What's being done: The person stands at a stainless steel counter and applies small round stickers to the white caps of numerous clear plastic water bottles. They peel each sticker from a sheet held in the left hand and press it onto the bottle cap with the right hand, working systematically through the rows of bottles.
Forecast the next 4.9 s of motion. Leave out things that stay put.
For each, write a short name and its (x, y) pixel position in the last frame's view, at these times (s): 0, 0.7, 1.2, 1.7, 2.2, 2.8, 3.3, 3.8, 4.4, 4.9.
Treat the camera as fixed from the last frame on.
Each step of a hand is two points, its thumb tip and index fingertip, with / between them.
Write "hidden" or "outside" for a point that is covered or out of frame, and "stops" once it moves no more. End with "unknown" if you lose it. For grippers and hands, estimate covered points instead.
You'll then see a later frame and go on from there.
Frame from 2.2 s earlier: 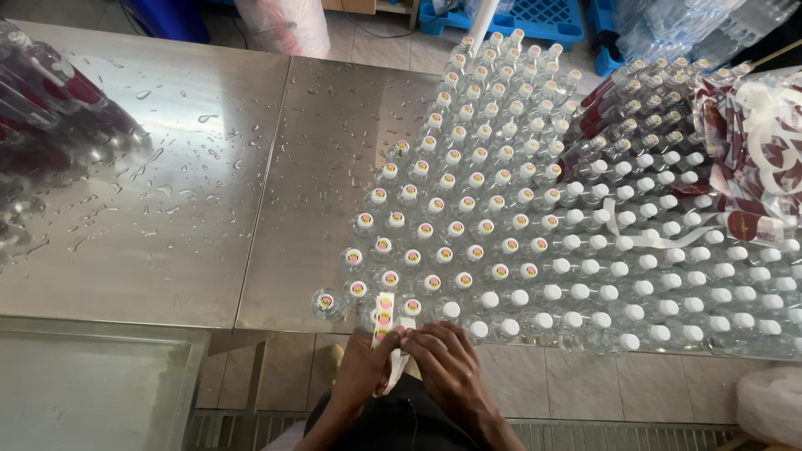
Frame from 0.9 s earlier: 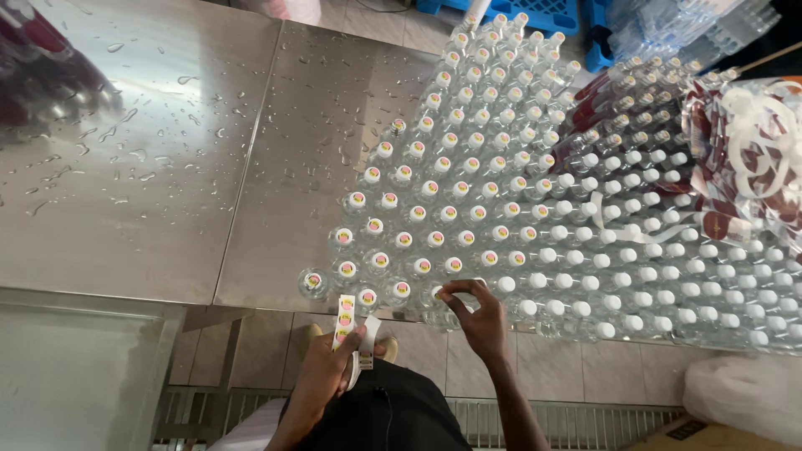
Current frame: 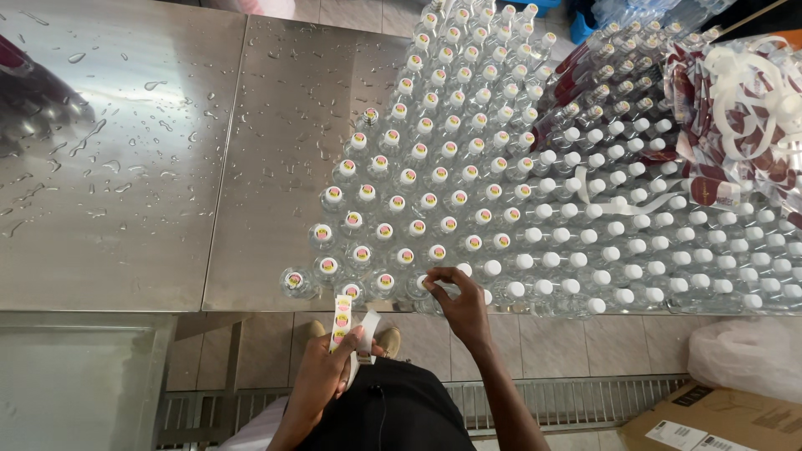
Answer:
bunch of sticker strips: (342, 322) (355, 317) (378, 322) (375, 325) (368, 317) (366, 312) (377, 312) (400, 310) (428, 311) (422, 314)
left hand: (359, 326)/(382, 355) (374, 324)/(391, 348) (397, 328)/(415, 353) (393, 329)/(411, 354) (386, 323)/(406, 349) (383, 319)/(401, 345) (395, 319)/(412, 345) (419, 310)/(411, 347) (443, 321)/(442, 338) (428, 328)/(431, 326)
right hand: (426, 284)/(429, 277) (424, 285)/(425, 271) (434, 277)/(436, 266) (429, 283)/(427, 266) (428, 284)/(428, 266) (427, 282)/(426, 276) (425, 279)/(426, 274) (437, 354)/(433, 335) (461, 325)/(455, 316) (442, 330)/(437, 324)

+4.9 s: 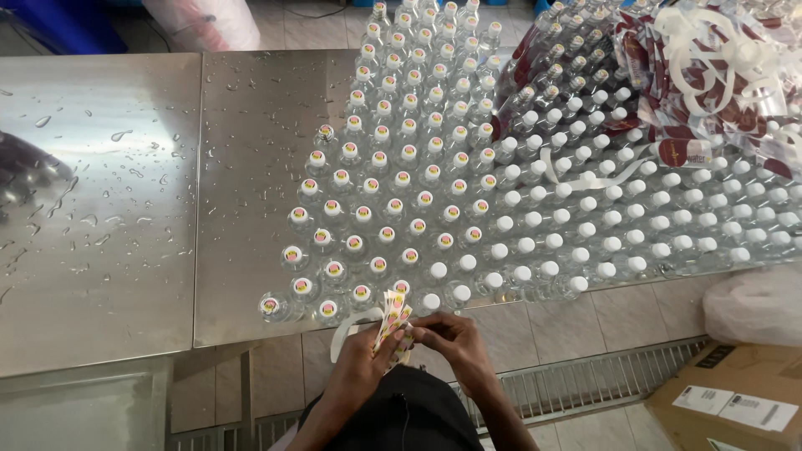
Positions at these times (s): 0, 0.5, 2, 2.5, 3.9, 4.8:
bunch of sticker strips: (392, 319) (397, 332) (399, 321) (403, 314) (437, 310) (431, 310)
left hand: (399, 333)/(405, 330) (397, 345)/(403, 342) (403, 324)/(414, 330) (411, 315)/(417, 318) (449, 318)/(448, 325) (444, 320)/(445, 319)
right hand: (411, 332)/(408, 327) (412, 341)/(409, 342) (448, 290)/(440, 276) (453, 302)/(448, 285) (461, 319)/(459, 314) (481, 266)/(477, 258)

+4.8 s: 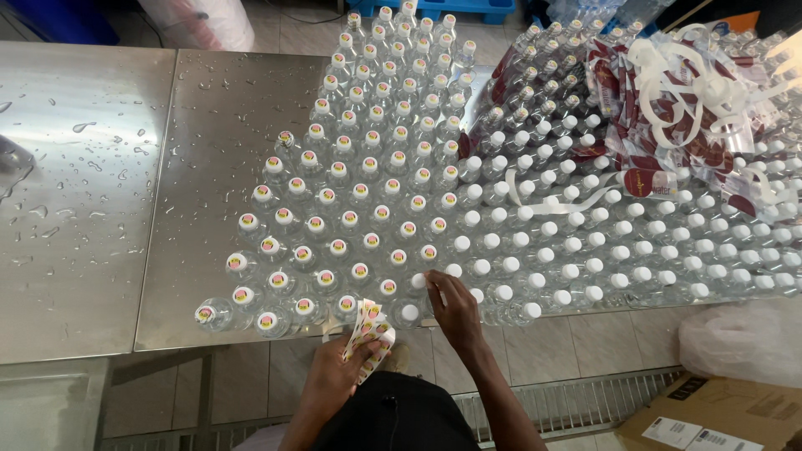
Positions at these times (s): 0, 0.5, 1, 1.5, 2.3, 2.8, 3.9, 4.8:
bunch of sticker strips: (368, 330) (368, 329) (363, 329) (369, 321) (378, 336) (352, 341) (361, 335) (369, 346)
round pink and yellow sticker: hidden hidden hidden hidden (429, 314) (414, 309) stops
left hand: (379, 341)/(384, 340) (378, 340)/(384, 343) (373, 335)/(378, 344) (384, 331)/(369, 357) (386, 348)/(388, 352) (363, 350)/(367, 358) (377, 344)/(366, 366) (377, 361)/(382, 370)
right hand: (429, 286)/(425, 278) (423, 291)/(419, 280) (426, 297)/(421, 277) (391, 345)/(393, 330) (431, 317)/(428, 314) (418, 314)/(416, 311) (386, 364)/(388, 352) (391, 360)/(386, 355)

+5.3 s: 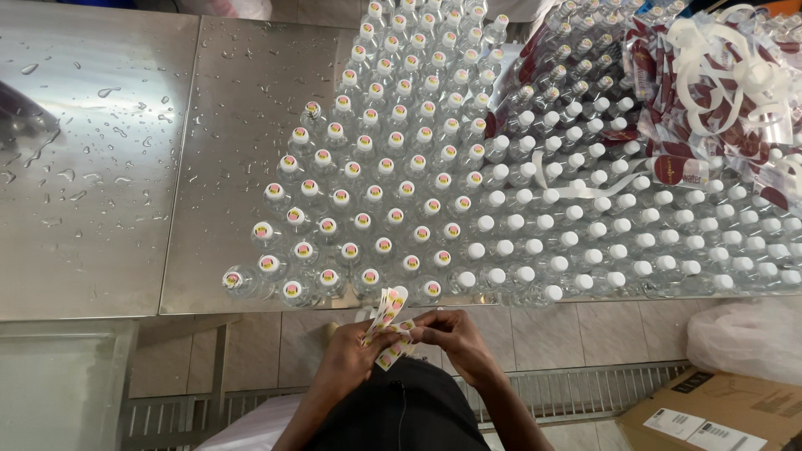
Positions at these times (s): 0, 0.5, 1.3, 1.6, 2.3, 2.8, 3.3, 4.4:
bunch of sticker strips: (388, 318) (359, 323) (359, 318) (358, 312) (376, 308) (397, 307) (403, 308) (400, 302)
round pink and yellow sticker: (409, 327) (408, 288) (398, 293) (399, 293) (401, 291) hidden hidden hidden
round pink and yellow sticker: hidden hidden hidden hidden hidden (420, 314) (476, 272) (470, 277)
left hand: (400, 332)/(399, 346) (373, 332)/(371, 345) (371, 326)/(371, 339) (372, 321)/(373, 330) (395, 322)/(388, 338) (413, 323)/(412, 325) (417, 324)/(420, 329) (419, 315)/(414, 324)
right hand: (410, 333)/(409, 334) (410, 295)/(407, 289) (405, 307)/(399, 299) (404, 319)/(400, 300) (402, 322)/(400, 312) (426, 319)/(423, 319) (479, 280)/(476, 275) (479, 304)/(478, 288)

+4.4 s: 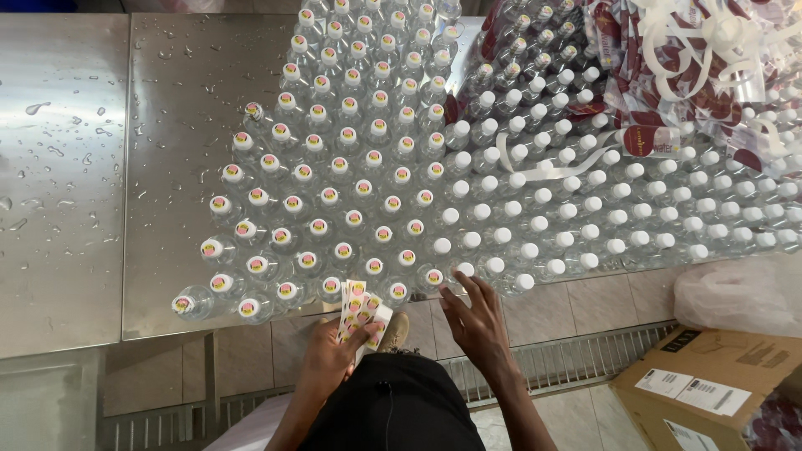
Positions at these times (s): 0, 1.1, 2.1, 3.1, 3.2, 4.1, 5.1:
bunch of sticker strips: (358, 313) (380, 313) (377, 311) (382, 308) (387, 307) (430, 304) (410, 299)
left hand: (379, 325)/(376, 334) (396, 330)/(391, 344) (396, 329)/(392, 341) (400, 326)/(396, 337) (407, 324)/(402, 336) (454, 314)/(439, 345) (435, 308)/(437, 327)
right hand: (444, 304)/(441, 289) (406, 336)/(403, 326) (454, 253)/(453, 247) (450, 267)/(448, 246) (448, 268)/(446, 244) (471, 324)/(471, 313) (450, 328)/(447, 318)

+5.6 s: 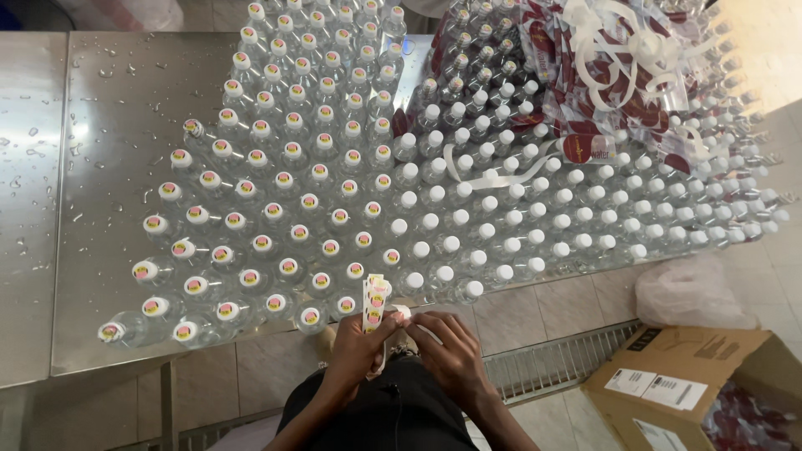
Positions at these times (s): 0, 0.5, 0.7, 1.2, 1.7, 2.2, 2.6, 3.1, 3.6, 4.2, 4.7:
bunch of sticker strips: (375, 304) (407, 306) (397, 308) (376, 310) (374, 310) (373, 308) (375, 306) (376, 302) (386, 301) (370, 292) (371, 286)
white backing paper strip: hidden hidden hidden hidden hidden hidden hidden hidden hidden (502, 254) (693, 43)
round pink and yellow sticker: hidden hidden (428, 309) (422, 279) (420, 279) (419, 278) (418, 279) (416, 277) (419, 277) stops
left hand: (399, 315)/(402, 326) (433, 308)/(436, 316) (422, 308)/(427, 318) (398, 309)/(402, 321) (396, 308)/(402, 324) (395, 306)/(400, 327) (397, 305)/(393, 333) (398, 302)/(394, 333) (405, 301)/(397, 335) (383, 303)/(400, 312) (385, 305)/(406, 301)
right hand: (416, 332)/(407, 325) (447, 322)/(445, 312) (445, 319)/(439, 316) (427, 277)/(427, 277) (422, 276)/(425, 279) (419, 277)/(422, 278) (417, 278)/(421, 278) (414, 275)/(415, 273) (430, 310)/(417, 277) (489, 243)/(483, 240) (704, 49)/(724, 29)

